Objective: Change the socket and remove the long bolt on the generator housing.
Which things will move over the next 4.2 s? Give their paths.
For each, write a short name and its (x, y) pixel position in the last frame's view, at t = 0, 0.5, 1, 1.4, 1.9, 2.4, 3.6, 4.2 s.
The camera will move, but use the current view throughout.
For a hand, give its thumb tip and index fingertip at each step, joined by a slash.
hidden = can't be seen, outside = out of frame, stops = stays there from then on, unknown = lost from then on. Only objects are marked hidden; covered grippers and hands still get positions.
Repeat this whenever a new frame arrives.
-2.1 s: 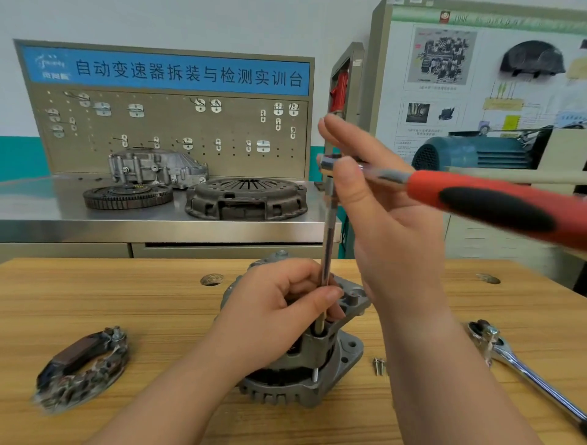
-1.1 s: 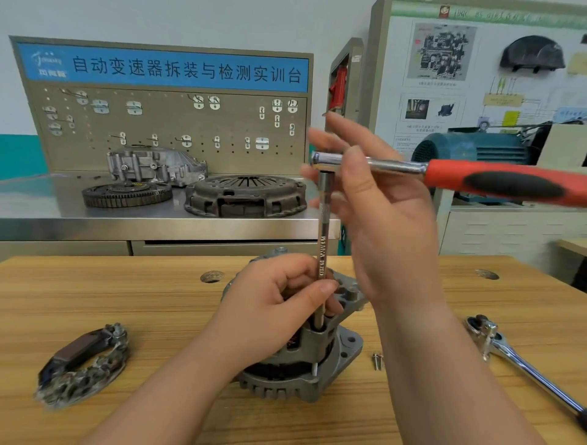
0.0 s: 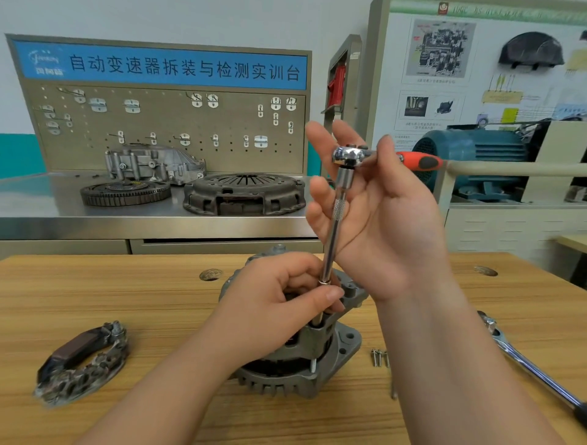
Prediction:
red-handled ratchet wrench with extension and socket: (369, 158) (359, 155) (364, 155) (392, 155) (397, 156) (396, 156) (364, 155) (397, 160)
left hand: (337, 290)/(343, 288) (334, 287)/(340, 286) (335, 285)/(341, 284) (331, 287)/(337, 282) (330, 283)/(339, 280) (329, 282)/(340, 283) (331, 277)/(336, 288) (332, 276)/(338, 278)
right hand: (375, 135)/(325, 126) (363, 139)/(309, 130) (368, 138)/(322, 124) (356, 129)/(325, 104) (366, 131)/(329, 106) (366, 126)/(331, 96) (369, 130)/(307, 122) (343, 137)/(331, 100)

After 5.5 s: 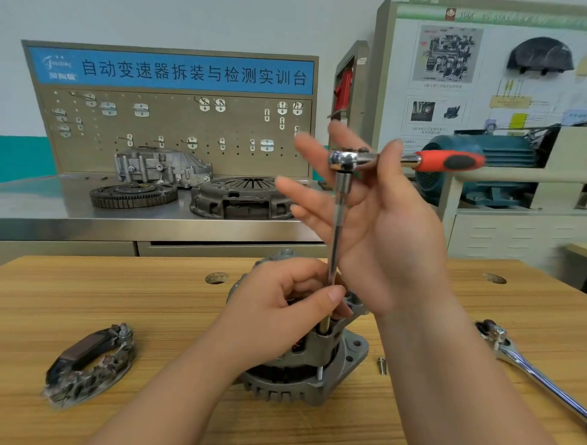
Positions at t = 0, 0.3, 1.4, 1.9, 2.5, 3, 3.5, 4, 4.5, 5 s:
red-handled ratchet wrench with extension and socket: (374, 160) (400, 168) (403, 162) (400, 163) (369, 158) (367, 158) (367, 155) (386, 154) (397, 158) (369, 155)
left hand: (341, 283)/(354, 287) (339, 289)/(350, 289) (343, 286)/(351, 288) (346, 285)/(350, 290) (337, 286)/(350, 291) (338, 286)/(349, 292) (337, 286)/(346, 292) (336, 290)/(345, 291) (336, 288)/(342, 294) (345, 289)/(349, 291)
right hand: (386, 138)/(327, 123) (342, 148)/(341, 108) (378, 132)/(335, 111) (381, 133)/(337, 117) (376, 144)/(324, 132) (377, 141)/(325, 135) (373, 138)/(332, 135) (364, 139)/(331, 130) (371, 139)/(335, 124) (377, 137)/(327, 126)

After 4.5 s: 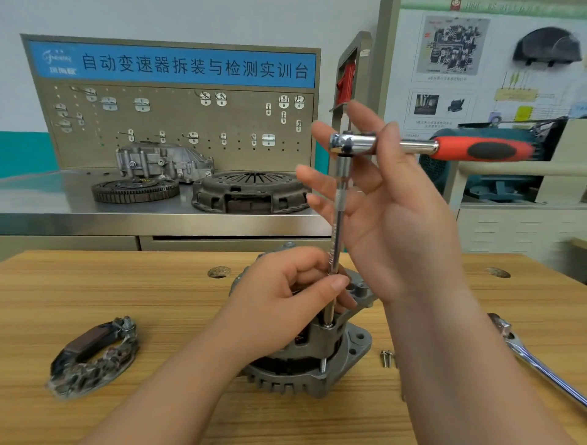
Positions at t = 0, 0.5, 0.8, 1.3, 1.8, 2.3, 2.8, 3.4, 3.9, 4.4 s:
red-handled ratchet wrench with extension and socket: (404, 146) (375, 143) (381, 144) (381, 144) (380, 143) (382, 144) (381, 144) (379, 142) (373, 140) (408, 142)
left hand: (340, 279)/(346, 286) (349, 281)/(353, 283) (349, 282)/(354, 278) (344, 279)/(358, 282) (349, 280)/(359, 287) (350, 282)/(362, 287) (343, 281)/(352, 291) stops
right hand: (377, 126)/(340, 111) (383, 124)/(331, 113) (387, 125)/(335, 110) (387, 123)/(328, 114) (385, 124)/(332, 116) (395, 124)/(327, 124) (395, 125)/(334, 120) (389, 121)/(346, 105) (382, 117)/(337, 110) (388, 120)/(342, 111)

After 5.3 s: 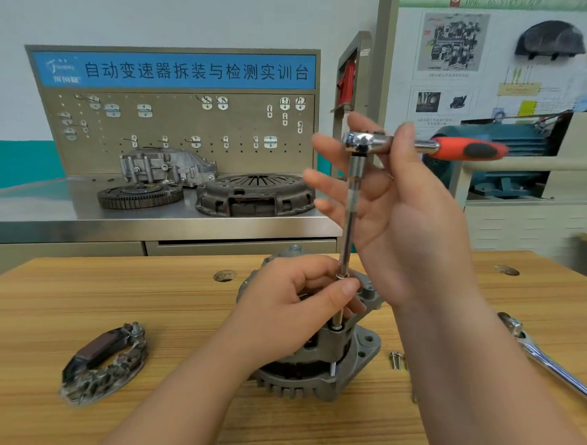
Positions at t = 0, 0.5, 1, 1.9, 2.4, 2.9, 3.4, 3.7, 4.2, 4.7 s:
red-handled ratchet wrench with extension and socket: (387, 144) (384, 142) (387, 143) (387, 143) (387, 141) (386, 143) (390, 143) (423, 143) (424, 144) (418, 142)
right hand: (395, 123)/(343, 119) (391, 123)/(339, 116) (394, 125)/(347, 124) (400, 129)/(339, 121) (403, 126)/(341, 123) (403, 125)/(337, 124) (407, 124)/(336, 123) (382, 120)/(356, 94) (384, 124)/(358, 97) (365, 133)/(350, 102)

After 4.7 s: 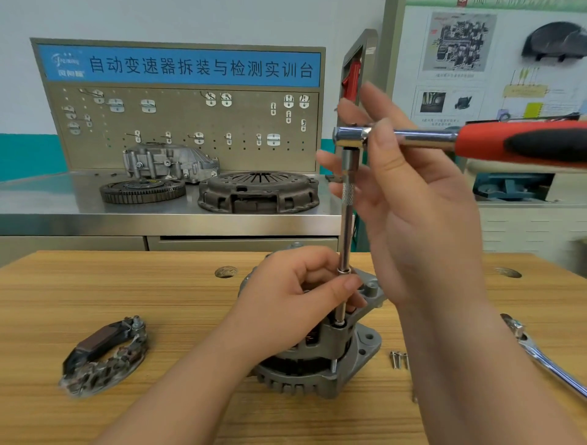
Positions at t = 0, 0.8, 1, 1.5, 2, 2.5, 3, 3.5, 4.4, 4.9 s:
red-handled ratchet wrench with extension and socket: (427, 139) (424, 135) (429, 136) (433, 137) (432, 137) (428, 139) (397, 138) stops
left hand: (354, 282)/(359, 285) (353, 282)/(360, 285) (360, 280)/(359, 285) (352, 281)/(359, 287) (364, 283)/(360, 288) (359, 283)/(364, 284) (359, 281)/(366, 290) (358, 276)/(375, 296) (373, 275)/(382, 298) (370, 277)/(376, 298)
right hand: (373, 128)/(358, 96) (384, 119)/(356, 104) (390, 115)/(362, 93) (396, 109)/(369, 88) (406, 107)/(365, 87) (403, 114)/(353, 97) (412, 121)/(342, 119) (414, 116)/(344, 108) (404, 122)/(336, 113) (405, 121)/(337, 127)

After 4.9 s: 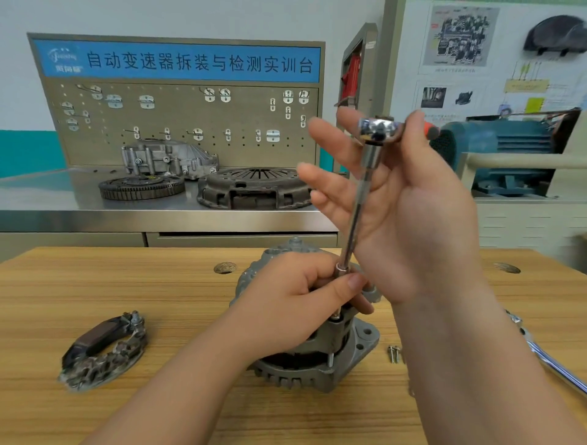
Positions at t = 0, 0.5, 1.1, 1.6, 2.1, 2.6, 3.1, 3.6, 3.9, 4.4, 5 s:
red-handled ratchet wrench with extension and socket: (393, 130) (388, 128) (420, 127) (417, 127) (422, 132) (426, 131) (425, 137) (426, 135) (393, 130) (388, 130) (420, 130)
left hand: (366, 271)/(373, 292) (362, 274)/(375, 292) (359, 271)/(369, 283) (361, 269)/(365, 288) (358, 271)/(366, 289) (357, 272)/(363, 289) (361, 270)/(369, 282) (358, 267)/(367, 281) (363, 260)/(369, 277) (363, 261)/(369, 282) (360, 269)/(369, 284)
right hand: (402, 113)/(333, 120) (393, 113)/(333, 111) (376, 106)/(346, 89) (376, 109)/(347, 87) (374, 111)/(348, 77) (372, 115)/(345, 82) (361, 121)/(351, 76) (366, 119)/(349, 77) (406, 109)/(338, 101) (404, 110)/(335, 104) (376, 112)/(343, 92)

